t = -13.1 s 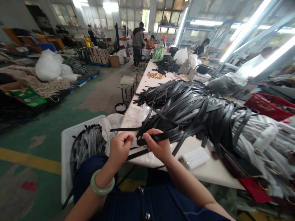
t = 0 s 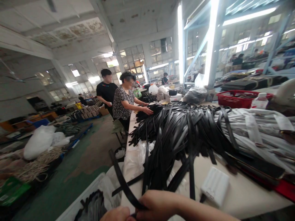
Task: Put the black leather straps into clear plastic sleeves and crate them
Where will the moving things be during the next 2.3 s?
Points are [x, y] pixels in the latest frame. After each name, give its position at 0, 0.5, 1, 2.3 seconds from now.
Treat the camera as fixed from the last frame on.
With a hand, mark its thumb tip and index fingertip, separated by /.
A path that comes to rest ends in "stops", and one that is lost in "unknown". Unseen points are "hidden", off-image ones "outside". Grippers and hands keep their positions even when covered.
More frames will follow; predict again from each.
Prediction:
black leather strap: [131, 198] outside outside outside
clear plastic sleeve: hidden outside [137, 212] [137, 211]
right hand: [140, 220]/outside outside [150, 214]/outside [143, 212]/[140, 208]

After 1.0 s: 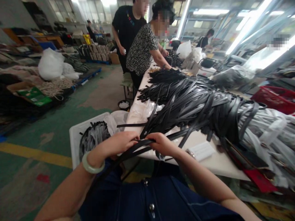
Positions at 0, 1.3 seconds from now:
left hand: [138, 142]/[137, 139] [136, 141]/[134, 146]
right hand: [152, 145]/[147, 147] [144, 142]/[141, 140]

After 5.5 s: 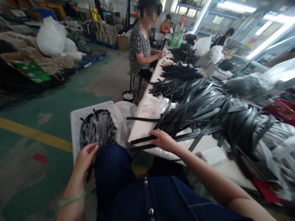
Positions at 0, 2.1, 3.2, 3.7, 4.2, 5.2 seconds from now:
clear plastic sleeve: hidden hidden [162, 151] [163, 150] [169, 149] [174, 143]
black leather strap: hidden hidden hidden hidden [178, 127] [187, 126]
right hand: [151, 140]/[148, 134] [148, 116]/[146, 109] [174, 136]/[170, 132] [167, 141]/[165, 139] [181, 126]/[184, 132] [179, 141]/[179, 150]

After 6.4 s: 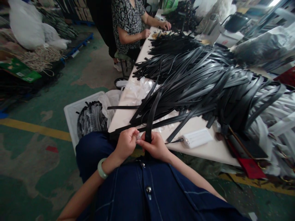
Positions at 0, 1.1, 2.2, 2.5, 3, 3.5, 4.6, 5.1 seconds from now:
clear plastic sleeve: [139, 136] [137, 138] [138, 142] [135, 145] [137, 139] hidden [112, 150] [112, 152]
black leather strap: [150, 120] [148, 117] [147, 119] [145, 120] [149, 115] [171, 109] [165, 103] [150, 120]
left hand: [138, 132]/[137, 139] [139, 133]/[135, 142] [138, 139]/[138, 141] [138, 150]/[138, 142] [139, 135]/[136, 138] unknown
right hand: [136, 142]/[144, 146] [139, 136]/[138, 144] [139, 142]/[141, 146] [138, 145]/[142, 150] [140, 139]/[142, 142] [155, 119]/[152, 121] [140, 115]/[139, 115] [140, 119]/[133, 112]

